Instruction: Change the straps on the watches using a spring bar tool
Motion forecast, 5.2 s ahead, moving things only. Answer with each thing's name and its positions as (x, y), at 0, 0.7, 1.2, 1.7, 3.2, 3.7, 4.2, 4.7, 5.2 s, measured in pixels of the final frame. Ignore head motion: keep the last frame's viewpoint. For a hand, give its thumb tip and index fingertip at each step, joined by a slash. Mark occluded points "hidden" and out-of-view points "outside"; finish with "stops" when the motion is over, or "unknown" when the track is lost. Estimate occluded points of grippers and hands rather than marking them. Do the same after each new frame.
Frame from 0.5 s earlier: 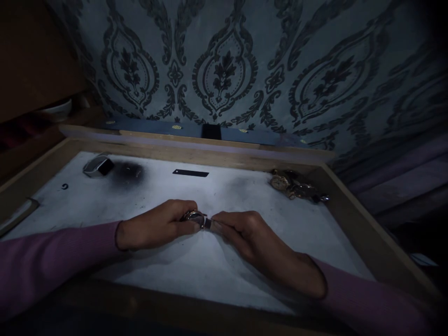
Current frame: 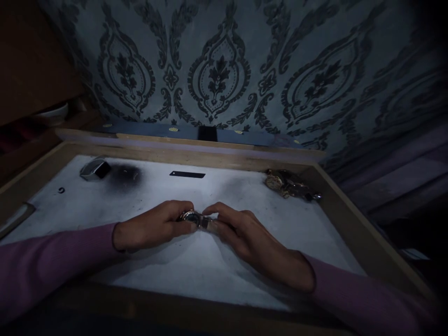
left hand: (197, 226)/(189, 229) (199, 226)/(189, 229) (204, 228)/(196, 231) (205, 232)/(199, 232) (206, 233)/(200, 232) (208, 230)/(201, 229) (209, 229)/(201, 228) (210, 226)/(206, 227) (205, 228)/(202, 227)
right hand: (209, 222)/(201, 221) (210, 223)/(205, 228) (209, 223)/(204, 230) (210, 224)/(208, 230) (212, 225)/(214, 236) (213, 222)/(211, 228) (213, 221)/(205, 231) stops

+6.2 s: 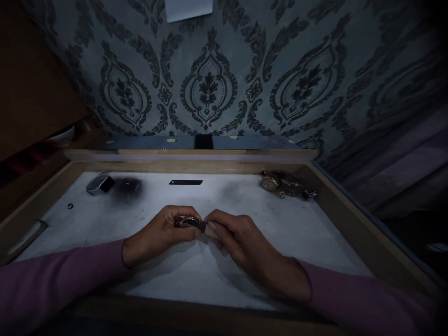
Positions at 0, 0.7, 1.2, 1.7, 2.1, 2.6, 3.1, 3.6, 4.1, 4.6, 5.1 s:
left hand: (203, 235)/(201, 232) (207, 230)/(200, 234) (207, 230)/(200, 234) (206, 234)/(198, 235) (203, 235)/(196, 239) (199, 241)/(200, 238) (201, 241)/(199, 238) (202, 238)/(201, 237) (202, 240)/(199, 239) (201, 241)/(196, 242) (201, 238)/(196, 242)
right hand: (210, 223)/(205, 237) (209, 226)/(203, 241) (209, 227)/(202, 240) (208, 228)/(204, 241) (207, 225)/(207, 240) (206, 225)/(207, 240) (205, 224)/(206, 237) (209, 222)/(200, 228) stops

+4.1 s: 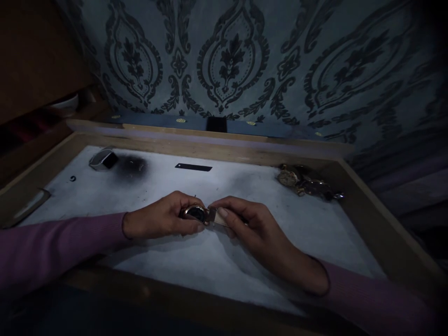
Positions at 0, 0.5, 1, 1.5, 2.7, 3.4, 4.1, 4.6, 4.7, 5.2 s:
round metal watch case: (195, 214) (196, 215) (195, 215) (196, 210) (207, 192) stops
brown and beige leather strap: (218, 217) (218, 217) (218, 215) (228, 207) (227, 193) stops
left hand: (207, 230)/(205, 228) (206, 231)/(200, 231) (206, 228)/(201, 230) (208, 222)/(206, 224) (214, 202)/(208, 206) (213, 202)/(205, 206) (213, 202)/(204, 205) (214, 203)/(206, 207) (214, 202)/(207, 207) (213, 203)/(204, 206)
right hand: (218, 210)/(206, 214) (218, 210)/(207, 215) (220, 209)/(207, 214) (228, 198)/(218, 200) (227, 186)/(218, 189) (230, 188)/(219, 187) stops

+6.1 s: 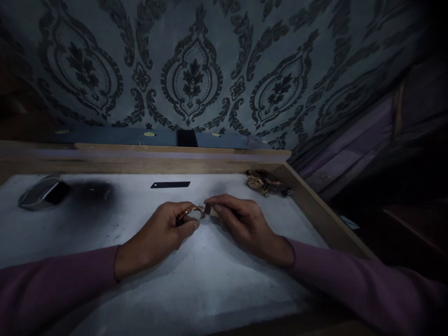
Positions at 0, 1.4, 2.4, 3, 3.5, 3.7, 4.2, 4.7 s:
brown and beige leather strap: (212, 211) (210, 214) (212, 212) (212, 213) (211, 213) (210, 215) (211, 217) (215, 222)
left hand: (200, 224)/(190, 230) (199, 225)/(193, 232) (201, 224)/(195, 231) (201, 225)/(198, 230) (200, 225)/(193, 230) (200, 225)/(191, 232) (204, 225)/(199, 229) (211, 233)/(193, 234)
right hand: (217, 206)/(203, 206) (219, 214)/(202, 210) (216, 208)/(202, 207) (217, 209)/(202, 207) (218, 211)/(201, 208) (218, 213)/(201, 209) (217, 214)/(202, 213) (218, 216)/(212, 221)

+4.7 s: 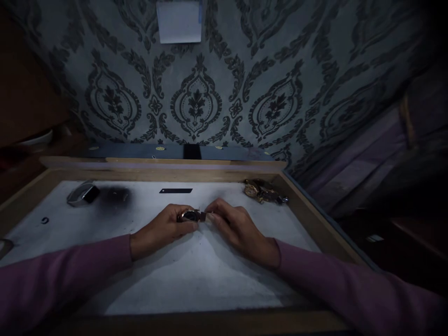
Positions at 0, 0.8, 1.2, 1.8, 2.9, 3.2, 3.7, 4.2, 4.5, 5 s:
round metal watch case: (191, 216) (181, 233) (181, 237) (181, 236) stops
brown and beige leather strap: (208, 218) (199, 238) (198, 241) (196, 242) (196, 239) (196, 238) (196, 238) (198, 234) stops
left hand: (203, 226)/(190, 227) (199, 243)/(186, 249) (202, 249)/(186, 251) (197, 248)/(189, 250) (195, 248)/(187, 248) (195, 253)/(190, 247) (195, 252)/(185, 247) (194, 252)/(186, 246) (194, 251)/(186, 249) (191, 250)/(181, 249)
right hand: (210, 214)/(206, 218) (203, 234)/(201, 241) (201, 237)/(199, 244) (201, 237)/(197, 244) (190, 236)/(196, 238) (190, 234)/(197, 236) (190, 235)/(193, 236) (194, 231)/(196, 231) stops

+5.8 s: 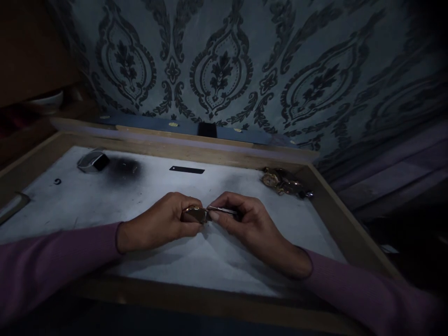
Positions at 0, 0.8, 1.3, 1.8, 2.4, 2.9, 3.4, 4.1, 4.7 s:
brown and beige leather strap: (211, 217) (213, 218) (212, 218) (212, 218) (210, 219) (220, 220) (220, 220) (215, 220) (215, 220)
thin metal spring bar tool: (224, 211) (225, 213) (225, 215) (225, 215) (223, 215) (218, 206) (219, 201) (214, 211) (215, 213)
left hand: (201, 229)/(191, 230) (216, 228)/(199, 229) (215, 230)/(199, 228) (215, 229)/(203, 228) (213, 226)/(202, 224) (217, 223)/(201, 221) (215, 221)/(199, 221) stops
right hand: (207, 211)/(208, 216) (210, 213)/(209, 218) (210, 214)/(208, 219) (210, 215)/(214, 222) (210, 213)/(213, 222) (214, 203)/(211, 198) (216, 201)/(219, 202) (217, 213)/(206, 222) (219, 216)/(219, 233)

